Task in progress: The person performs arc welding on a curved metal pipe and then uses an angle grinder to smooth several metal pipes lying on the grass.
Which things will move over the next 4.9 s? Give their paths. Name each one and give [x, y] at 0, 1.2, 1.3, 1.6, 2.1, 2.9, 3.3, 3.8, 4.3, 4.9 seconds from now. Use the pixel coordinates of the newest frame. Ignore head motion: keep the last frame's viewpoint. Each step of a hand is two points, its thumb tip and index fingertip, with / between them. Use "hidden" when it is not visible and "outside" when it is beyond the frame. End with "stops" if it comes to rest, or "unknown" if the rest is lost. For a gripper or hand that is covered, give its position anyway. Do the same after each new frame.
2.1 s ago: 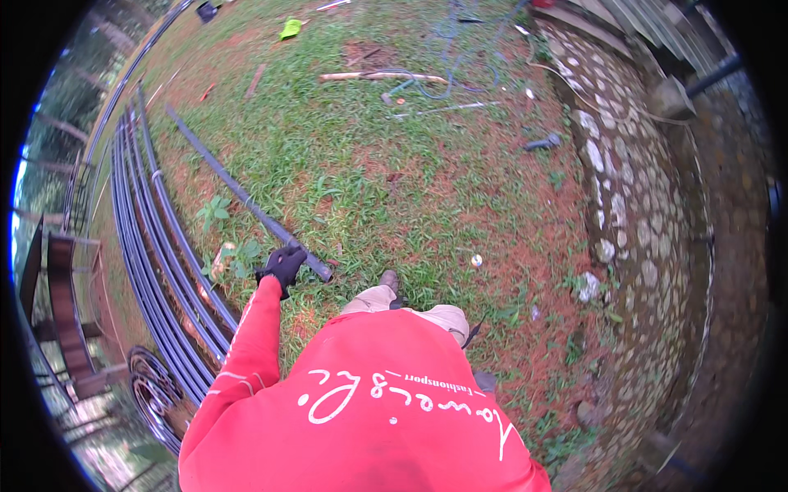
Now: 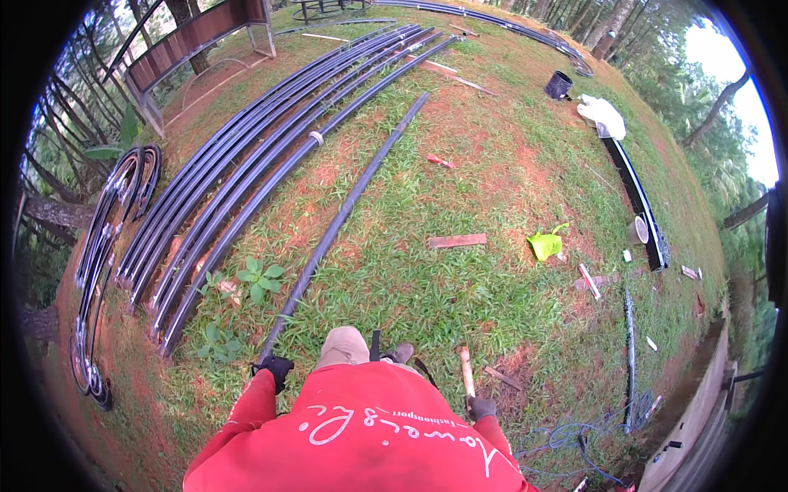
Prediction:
left hand: [290, 372]/[289, 367] [437, 126]/[431, 131] [436, 125]/[432, 130] [423, 133]/[423, 132] [462, 89]/[463, 91] [507, 100]/[516, 107] [523, 125]/[528, 132] [559, 160]/[556, 160] [593, 235]/[589, 231] [599, 280]/[597, 279]
right hand: [471, 401]/[478, 402] [503, 241]/[505, 247] [509, 225]/[510, 230] [552, 144]/[556, 147] [519, 181]/[519, 184] [495, 166]/[492, 169] [442, 182]/[436, 181] [456, 201]/[451, 196] [484, 282]/[476, 285] [508, 337]/[495, 337]

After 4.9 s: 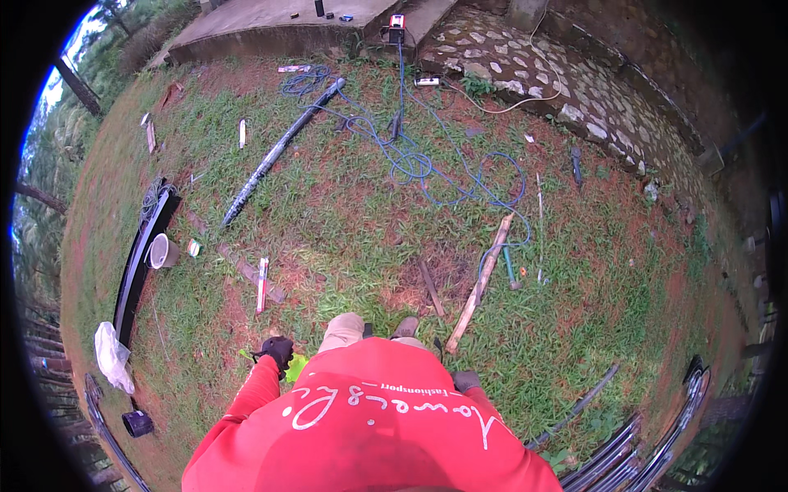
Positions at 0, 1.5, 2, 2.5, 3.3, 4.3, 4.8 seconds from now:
white power strip: [427, 81] [427, 81] [423, 84] [425, 98] [430, 93] [436, 72] [438, 71]
left hand: [291, 343]/[293, 347] [342, 119]/[342, 122] [400, 66]/[395, 74] [411, 66]/[407, 73] [413, 64]/[407, 71] [439, 66]/[439, 77] [441, 64]/[437, 75]
right hand: [446, 376]/[452, 380] [442, 82]/[450, 88] [430, 83]/[431, 81] [432, 94]/[434, 95] [434, 90]/[439, 98] [437, 68]/[443, 69] [426, 77]/[428, 82]

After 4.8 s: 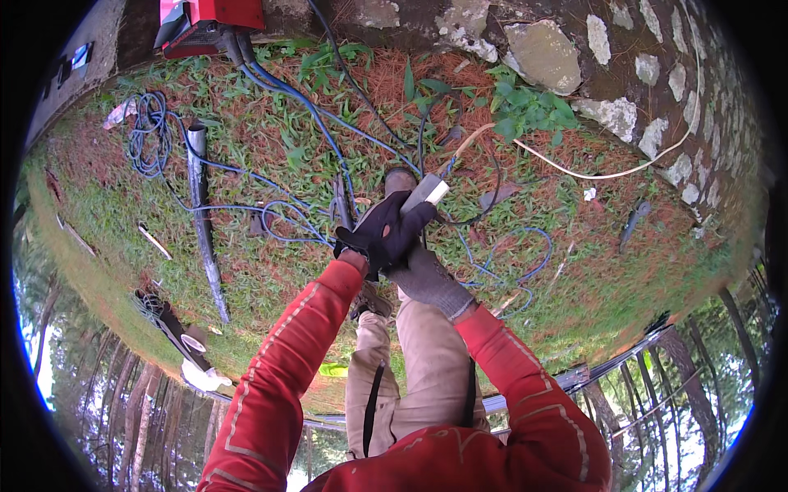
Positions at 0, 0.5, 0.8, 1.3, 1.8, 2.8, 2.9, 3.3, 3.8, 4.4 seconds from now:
white power strip: [421, 199] [392, 333] outside outside outside outside outside [521, 491] outside outside
angle grinder with black cord: [635, 220] [635, 220] [635, 220] [635, 220] [635, 220] [635, 220] [635, 220] [610, 446] [620, 373] [614, 345]
left hand: [431, 211]/[418, 199] [400, 289]/[397, 262] [363, 456]/[359, 405] outside outside outside outside outside/[538, 480] outside outside
right hand: [384, 269]/[392, 233] [375, 303]/[399, 263] [478, 267]/[478, 274] [491, 320]/[533, 317] [419, 427]/[412, 411] [530, 409]/[532, 404] [538, 423]/[538, 417] [529, 471]/[531, 463] [563, 392]/[556, 381] [608, 345]/[603, 351]

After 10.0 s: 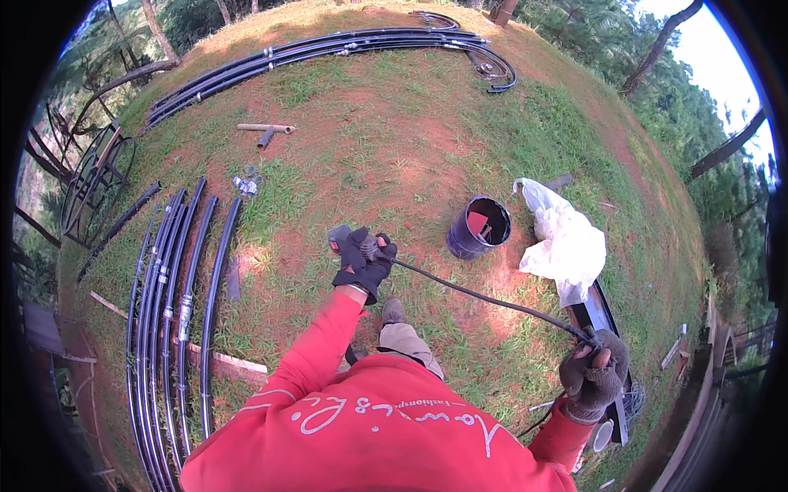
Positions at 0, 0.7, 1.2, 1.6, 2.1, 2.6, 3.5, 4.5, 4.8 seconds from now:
angle grinder with black cord: [357, 246] [300, 57] [330, 9] outside outside outside outside [381, 26] [378, 31]
left hand: [362, 230]/[373, 236] [300, 57]/[306, 60] [328, 9]/[334, 12] outside outside outside outside/[373, 1] [381, 30]/[387, 31] [377, 37]/[382, 34]
right hand: [606, 355]/[580, 353] [414, 130]/[416, 130] [374, 85]/[378, 88] [361, 81]/[363, 90] [354, 53]/[352, 59] [360, 17]/[361, 21] outside [378, 25]/[384, 25] [375, 32]/[382, 32]

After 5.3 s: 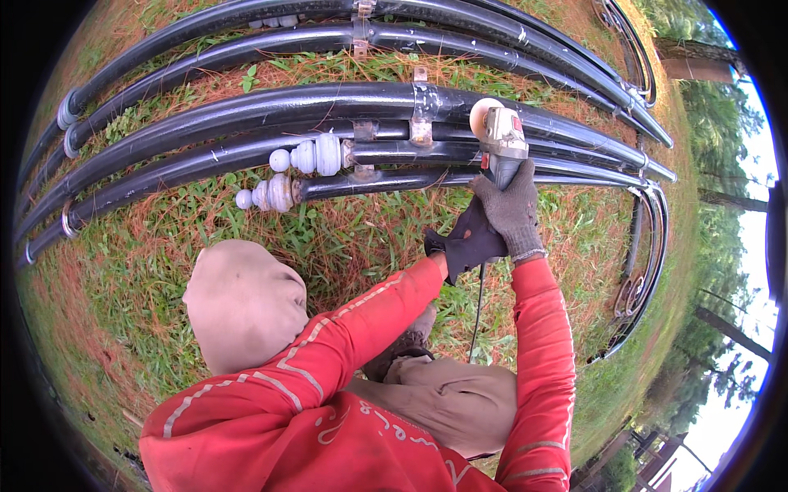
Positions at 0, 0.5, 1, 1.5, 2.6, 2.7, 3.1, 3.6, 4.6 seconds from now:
angle grinder with black cord: [501, 148] [476, 139] [471, 129] stops
left hand: [486, 196]/[519, 195] [464, 186]/[495, 181] [455, 185]/[481, 175] [461, 190]/[481, 176] [448, 178]/[476, 173] [449, 178]/[478, 173] stops
right hand: [478, 180]/[511, 168] [456, 174]/[489, 155] [449, 163]/[487, 143] [447, 163]/[486, 143] [446, 162]/[484, 146] stops

